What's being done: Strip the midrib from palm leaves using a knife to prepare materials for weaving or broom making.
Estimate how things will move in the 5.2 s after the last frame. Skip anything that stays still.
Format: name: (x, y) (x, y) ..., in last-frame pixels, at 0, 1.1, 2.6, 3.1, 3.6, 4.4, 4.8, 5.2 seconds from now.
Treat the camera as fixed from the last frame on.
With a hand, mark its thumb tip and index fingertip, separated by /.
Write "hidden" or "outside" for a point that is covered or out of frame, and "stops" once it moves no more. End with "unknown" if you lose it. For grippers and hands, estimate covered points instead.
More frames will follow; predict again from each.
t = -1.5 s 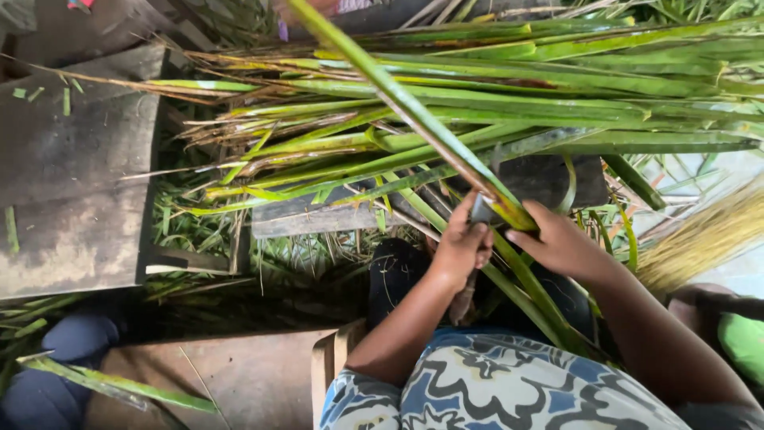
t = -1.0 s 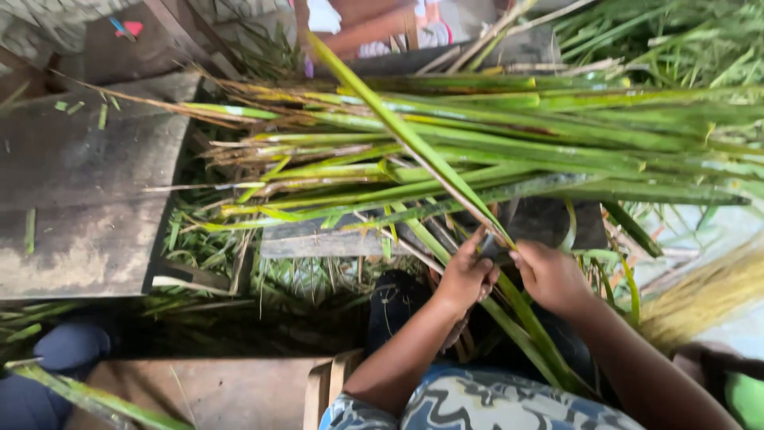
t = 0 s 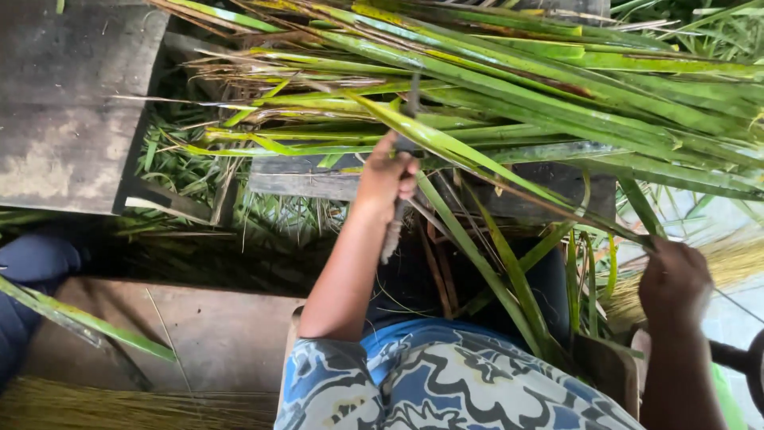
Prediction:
knife: (403, 161) (174, 205) (478, 213) (495, 222) (498, 218) (464, 198) (456, 194) (446, 194)
palm leaf midrib: (495, 177) (546, 188) (304, 79) (408, 114) (404, 123) (438, 145) (447, 161) (459, 176)
left hand: (408, 152)/(411, 123) (173, 204)/(144, 196) (472, 221)/(476, 177) (487, 235)/(498, 191) (488, 231)/(499, 190) (459, 207)/(461, 169) (449, 203)/(450, 168) (442, 202)/(441, 167)
right hand: (666, 254)/(649, 239) (709, 230)/(704, 224) (494, 200)/(486, 190) (516, 208)/(504, 217) (522, 203)/(512, 208) (521, 224)/(519, 225) (540, 248)/(538, 248) (560, 272)/(558, 271)

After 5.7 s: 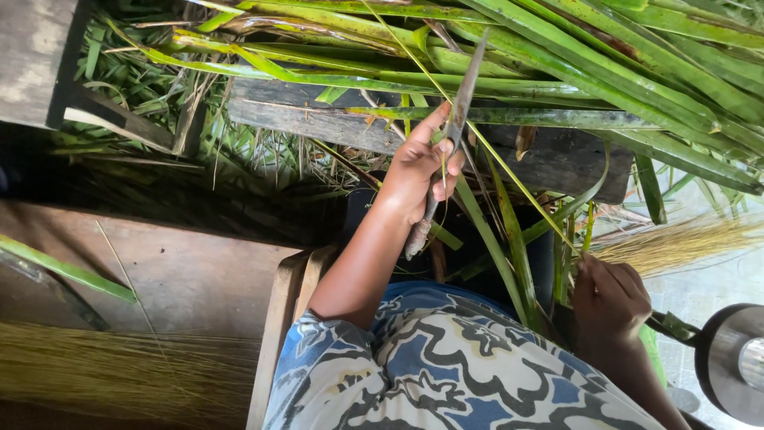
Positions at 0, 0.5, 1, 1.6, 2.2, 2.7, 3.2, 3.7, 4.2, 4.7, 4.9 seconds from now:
knife: (449, 141) (426, 130) (401, 111) (360, 88) (397, 104) (503, 178) (504, 192) (510, 185) (497, 167) (475, 154) (511, 196)
palm leaf midrib: (480, 137) (484, 152) (494, 169) (501, 176) (550, 125) (453, 66) (443, 84) (436, 76) (454, 81) (447, 86) (456, 80)
left hand: (449, 145)/(450, 105) (426, 131)/(424, 92) (399, 111)/(397, 75) (359, 81)/(352, 45) (395, 117)/(401, 95) (494, 192)/(513, 153) (499, 197)/(520, 159) (503, 195)/(520, 156) (491, 174)/(500, 135) (474, 160)/(483, 121) (505, 199)/(519, 158)
right hand: (586, 260)/(584, 258) (596, 268)/(596, 267) (606, 280)/(604, 280) (632, 290)/(627, 291) (596, 239)/(601, 232) (526, 168)/(530, 162) (552, 163)/(543, 166) (551, 164)/(542, 167) (538, 183)/(542, 177) (542, 188)/(541, 182) (540, 177)/(542, 173)

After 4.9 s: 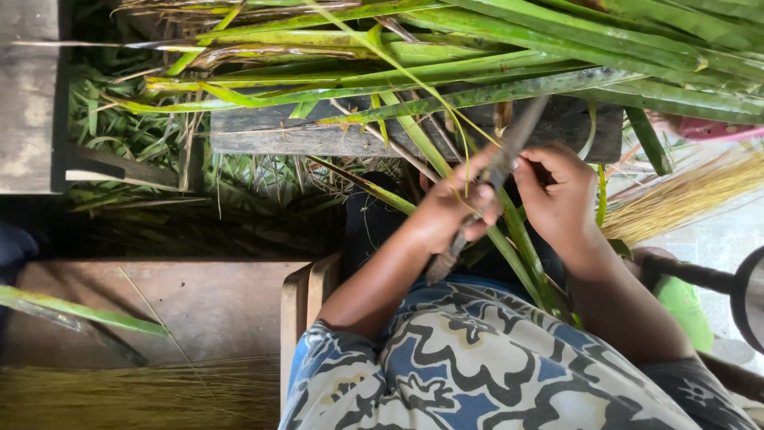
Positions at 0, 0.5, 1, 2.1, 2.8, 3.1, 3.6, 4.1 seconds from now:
knife: (492, 182) (447, 145) (467, 159) (420, 141) (361, 118) (333, 118) (453, 172) (428, 153)
palm leaf midrib: (412, 78) (428, 93) (418, 81) (438, 118) (471, 141) (479, 118) (466, 133) (469, 135)
left hand: (485, 186)/(493, 142) (440, 154)/(443, 108) (460, 168)/(464, 124) (420, 149)/(419, 104) (366, 125)/(353, 79) (336, 117)/(315, 76) (454, 178)/(464, 128) (427, 162)/(431, 112)
right hand: (517, 158)/(518, 153) (531, 180)/(528, 177) (511, 159)/(507, 151) (531, 181)/(527, 180) (584, 211)/(581, 206) (595, 207)/(595, 203) (556, 191)/(558, 184) (570, 197)/(570, 195)

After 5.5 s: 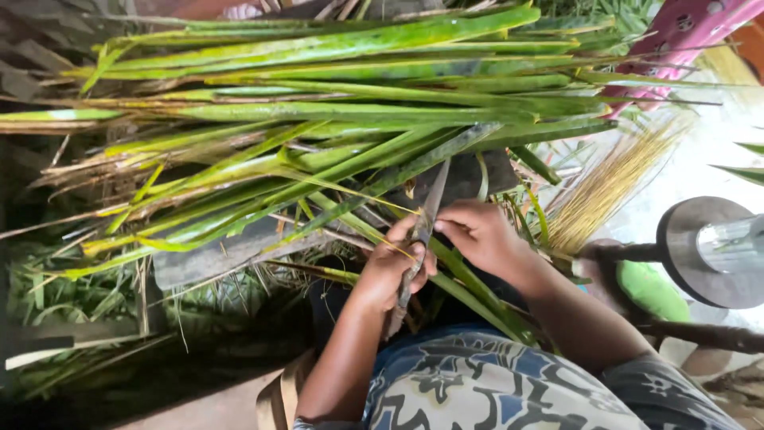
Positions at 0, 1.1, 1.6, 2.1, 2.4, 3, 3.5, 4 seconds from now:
knife: (419, 242) (373, 220) (285, 222) (357, 231) (415, 249) (374, 222) (407, 233) (385, 226)
palm leaf midrib: (346, 191) (311, 175) (384, 150) (520, 133) (487, 173) (417, 195) (373, 196) (375, 197)
left hand: (419, 248)/(415, 209) (375, 226)/(369, 185) (294, 222)/(278, 197) (363, 244)/(367, 227) (410, 262)/(414, 233) (373, 231)/(375, 201) (405, 240)/(405, 204) (384, 231)/(385, 196)
right hand: (442, 220)/(434, 220) (448, 220)/(440, 214) (470, 206)/(463, 197) (491, 175)/(492, 164) (483, 177)/(486, 170) (440, 215)/(438, 188) (417, 214)/(422, 228) (419, 227)/(411, 226)

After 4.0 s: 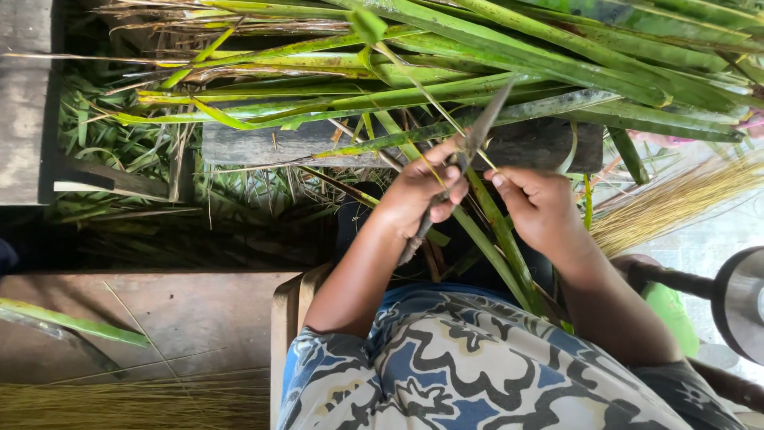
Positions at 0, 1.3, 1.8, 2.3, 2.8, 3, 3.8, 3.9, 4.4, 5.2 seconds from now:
knife: (458, 167) (466, 173) (430, 154) (457, 177) (432, 163) (398, 148) (426, 161) (425, 161) (413, 162) (408, 146)
palm leaf midrib: (460, 131) (470, 136) (458, 143) (466, 149) (464, 157) (466, 157) (471, 154) (470, 155) (461, 139) (463, 156)
left hand: (457, 172)/(470, 134) (464, 177)/(477, 136) (433, 161)/(436, 118) (451, 181)/(459, 142) (434, 170)/(424, 127) (400, 148)/(382, 100) (427, 169)/(423, 116) (425, 168)/(418, 114) (414, 165)/(405, 118) (412, 149)/(409, 101)
right hand: (495, 180)/(487, 176) (511, 188)/(496, 184) (512, 198)/(503, 181) (501, 179)/(487, 175) (499, 188)/(484, 187) (509, 196)/(492, 195) (499, 181)/(480, 177) (497, 183)/(479, 179) (492, 177)/(478, 168) (493, 189)/(485, 179)

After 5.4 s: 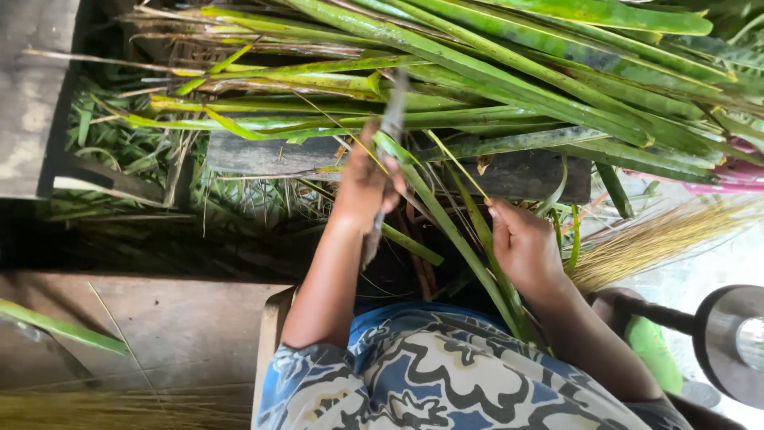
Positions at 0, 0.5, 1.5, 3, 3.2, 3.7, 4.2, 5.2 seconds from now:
knife: (384, 165) (444, 203) (412, 189) (373, 182) (375, 182) (461, 199) (465, 220) (464, 195)
palm leaf midrib: (466, 176) (464, 189) (461, 207) (551, 206) (570, 239) (526, 84) (550, 75) (398, 91)
left hand: (397, 162)/(389, 121) (444, 204)/(452, 162) (414, 185)/(414, 142) (393, 179)/(371, 176) (387, 182)/(371, 186) (446, 211)/(451, 227) (426, 179)/(410, 152) (459, 214)/(468, 175)
right hand: (494, 213)/(488, 204) (492, 218)/(483, 205) (493, 235)/(476, 227) (573, 207)/(602, 209) (565, 230)/(609, 233) (476, 189)/(479, 187) (496, 189)/(489, 193) (491, 212)/(494, 200)

